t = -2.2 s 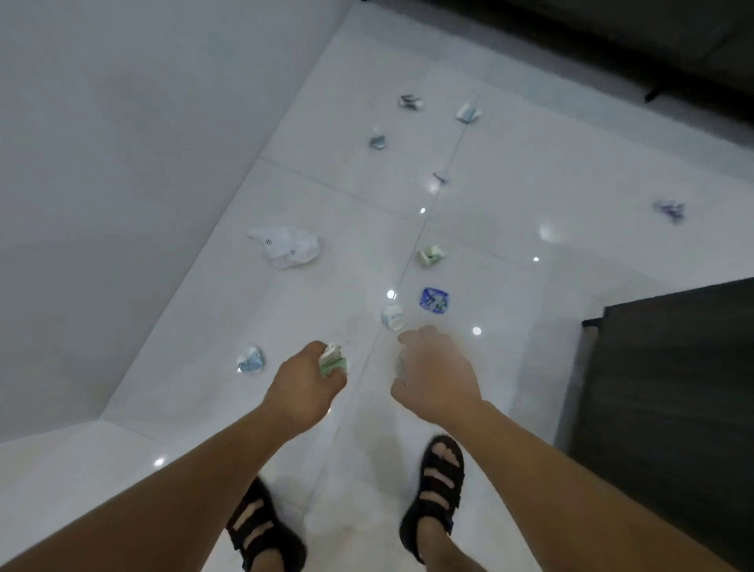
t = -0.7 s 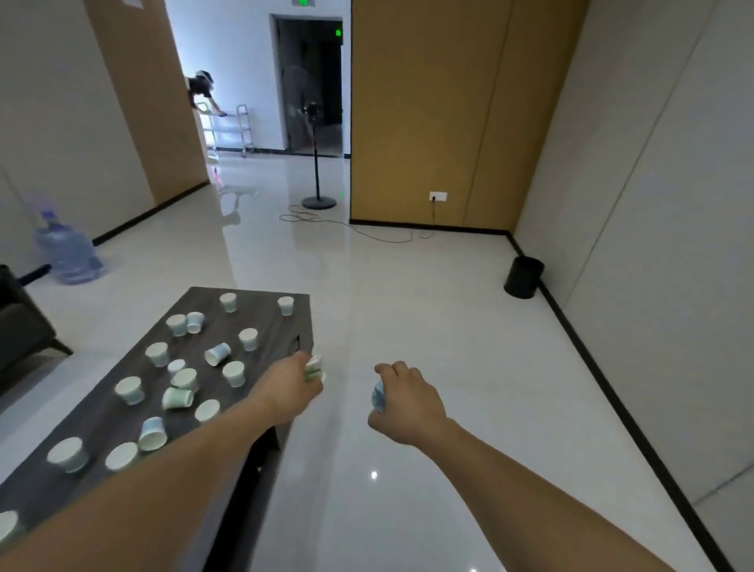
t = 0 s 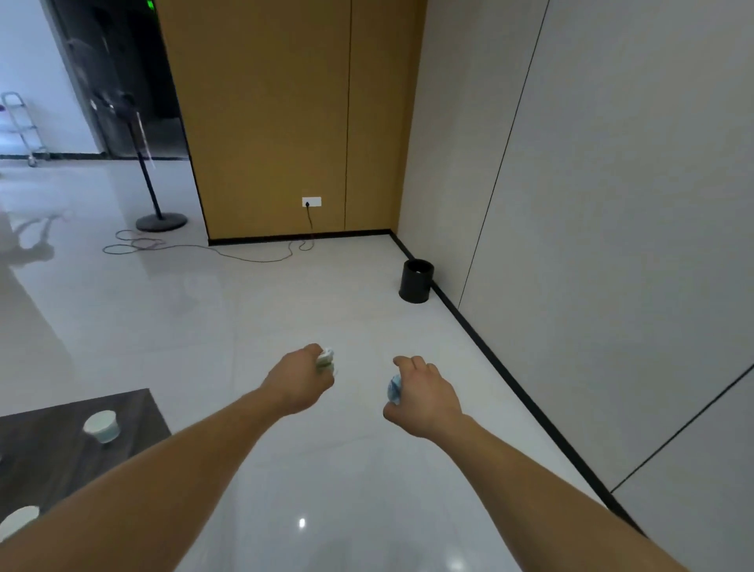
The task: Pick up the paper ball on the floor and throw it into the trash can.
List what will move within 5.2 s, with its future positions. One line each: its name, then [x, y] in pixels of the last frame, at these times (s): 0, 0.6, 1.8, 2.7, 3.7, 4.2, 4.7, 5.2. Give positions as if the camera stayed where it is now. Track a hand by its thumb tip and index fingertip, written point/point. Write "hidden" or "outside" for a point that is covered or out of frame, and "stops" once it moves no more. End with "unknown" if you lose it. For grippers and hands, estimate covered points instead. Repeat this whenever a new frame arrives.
crumpled green and white paper cup: [324, 360] [404, 254] [430, 190] [419, 245] hidden hidden hidden hidden
crumpled light blue paper ball: [395, 389] [445, 271] [446, 198] [424, 248] hidden hidden hidden hidden
left hand: [331, 369]/[319, 370] [409, 257]/[402, 258] [431, 192]/[428, 192] [419, 245]/[417, 247] [401, 195]/[394, 195] [378, 184]/[366, 184] [364, 226]/[350, 231] [382, 291]/[376, 308]
right hand: [390, 403]/[395, 358] [442, 276]/[446, 257] [444, 200]/[447, 192] [422, 248]/[425, 246] [409, 200]/[409, 198] [385, 187]/[378, 183] [364, 218]/[345, 215] [363, 284]/[340, 290]

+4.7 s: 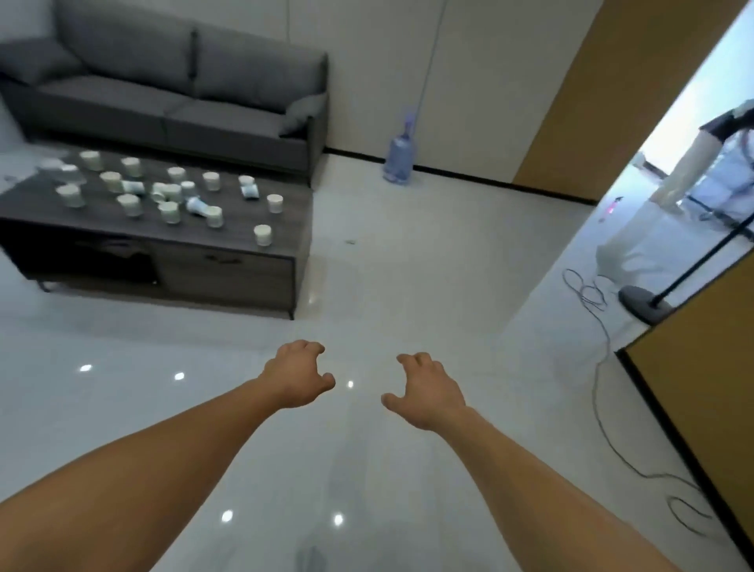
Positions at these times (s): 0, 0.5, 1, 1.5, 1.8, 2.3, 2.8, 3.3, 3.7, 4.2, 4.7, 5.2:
left hand: [332, 373]/[321, 342] [65, 309]/[46, 292] outside outside outside outside outside outside outside outside outside outside
right hand: [382, 393]/[400, 354] [137, 312]/[149, 280] outside outside outside outside outside outside outside outside outside outside

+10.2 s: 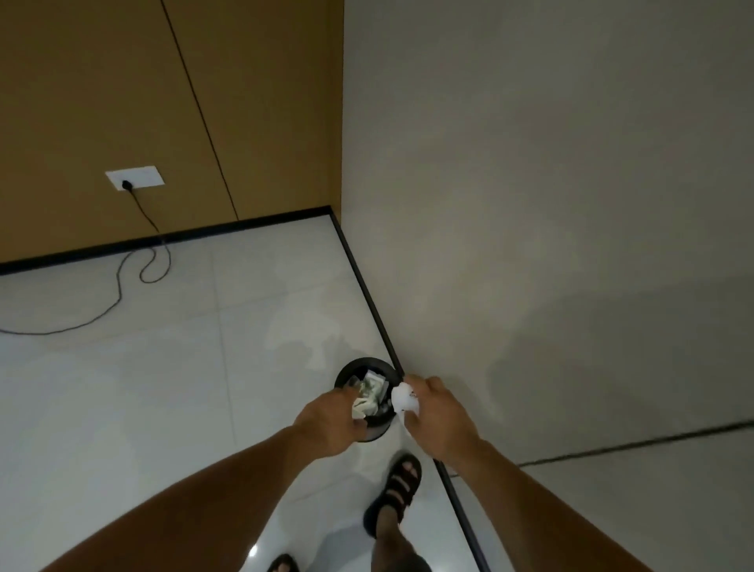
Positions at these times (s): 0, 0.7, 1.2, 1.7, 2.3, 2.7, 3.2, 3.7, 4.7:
crumpled blue and white paper cup: [359, 407] [363, 387] hidden hidden hidden hidden hidden hidden hidden
white tissue with small black prints: [404, 399] [373, 376] [370, 386] [370, 386] hidden hidden hidden hidden hidden
left hand: [367, 418]/[361, 396] [362, 395]/[363, 369] [355, 371]/[350, 340] [248, 307]/[218, 277] outside unknown
right hand: [406, 408]/[405, 372] [369, 379]/[380, 362] [368, 371]/[378, 352] [281, 296]/[285, 265] outside unknown

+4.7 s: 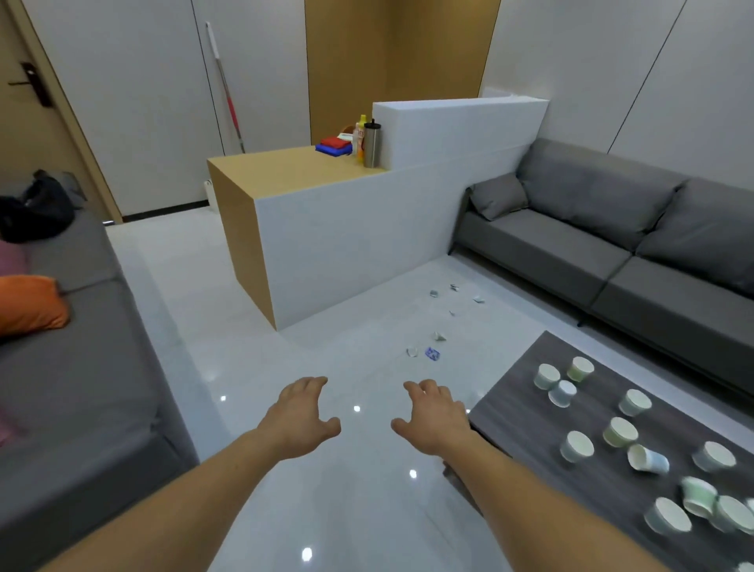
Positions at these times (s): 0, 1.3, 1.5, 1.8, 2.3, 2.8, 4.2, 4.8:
crumpled pale blue and white paper cup: [412, 351] [412, 351] [412, 351] [412, 351] [411, 351] [421, 335] [489, 255] [512, 343]
dark blue printed wrapper: [432, 353] [432, 353] [432, 353] [432, 353] [432, 353] [432, 353] [491, 256] [484, 355]
left hand: [338, 416]/[321, 373] [408, 238]/[409, 230] [415, 243]/[417, 239] [419, 268]/[422, 266] [416, 332]/[417, 331] [427, 326]/[428, 328] [491, 244]/[497, 247] [511, 323]/[524, 335]
right hand: [394, 417]/[408, 382] [423, 255]/[436, 253] [425, 260]/[437, 260] [424, 284]/[436, 286] [408, 345]/[420, 345] [418, 330]/[428, 326] [491, 256]/[492, 262] [488, 351]/[483, 367]

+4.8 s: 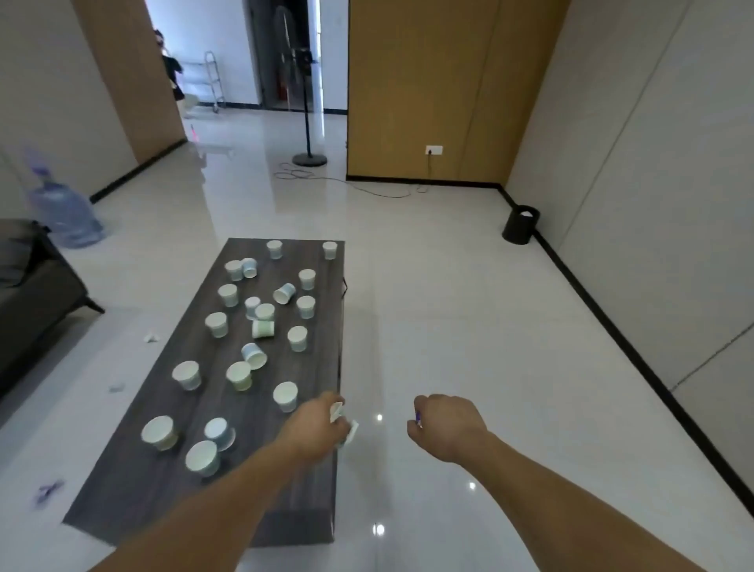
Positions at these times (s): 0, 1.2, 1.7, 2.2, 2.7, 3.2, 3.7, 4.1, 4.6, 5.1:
crumpled pale blue and white paper cup: [343, 422] [522, 224] [530, 188] [542, 163] [552, 151] [541, 170] hidden hidden hidden hidden
dark blue printed wrapper: [418, 418] [562, 228] [568, 186] [568, 165] [573, 151] [555, 171] [533, 210] [535, 212] [535, 212] hidden
left hand: [344, 419]/[341, 402] [528, 216]/[527, 215] [534, 181]/[532, 180] [545, 156]/[543, 157] [555, 145]/[552, 146] [544, 165]/[541, 167] [528, 207]/[527, 206] [531, 186]/[527, 185] [530, 140]/[522, 137] [516, 134]/[504, 133]
right hand: [410, 417]/[423, 416] [558, 225]/[564, 231] [564, 183]/[569, 188] [564, 161]/[568, 166] [570, 148]/[573, 151] [552, 167]/[554, 170] [531, 205]/[535, 208] [538, 189]/[542, 192] [537, 144]/[536, 145] [518, 128]/[509, 126]

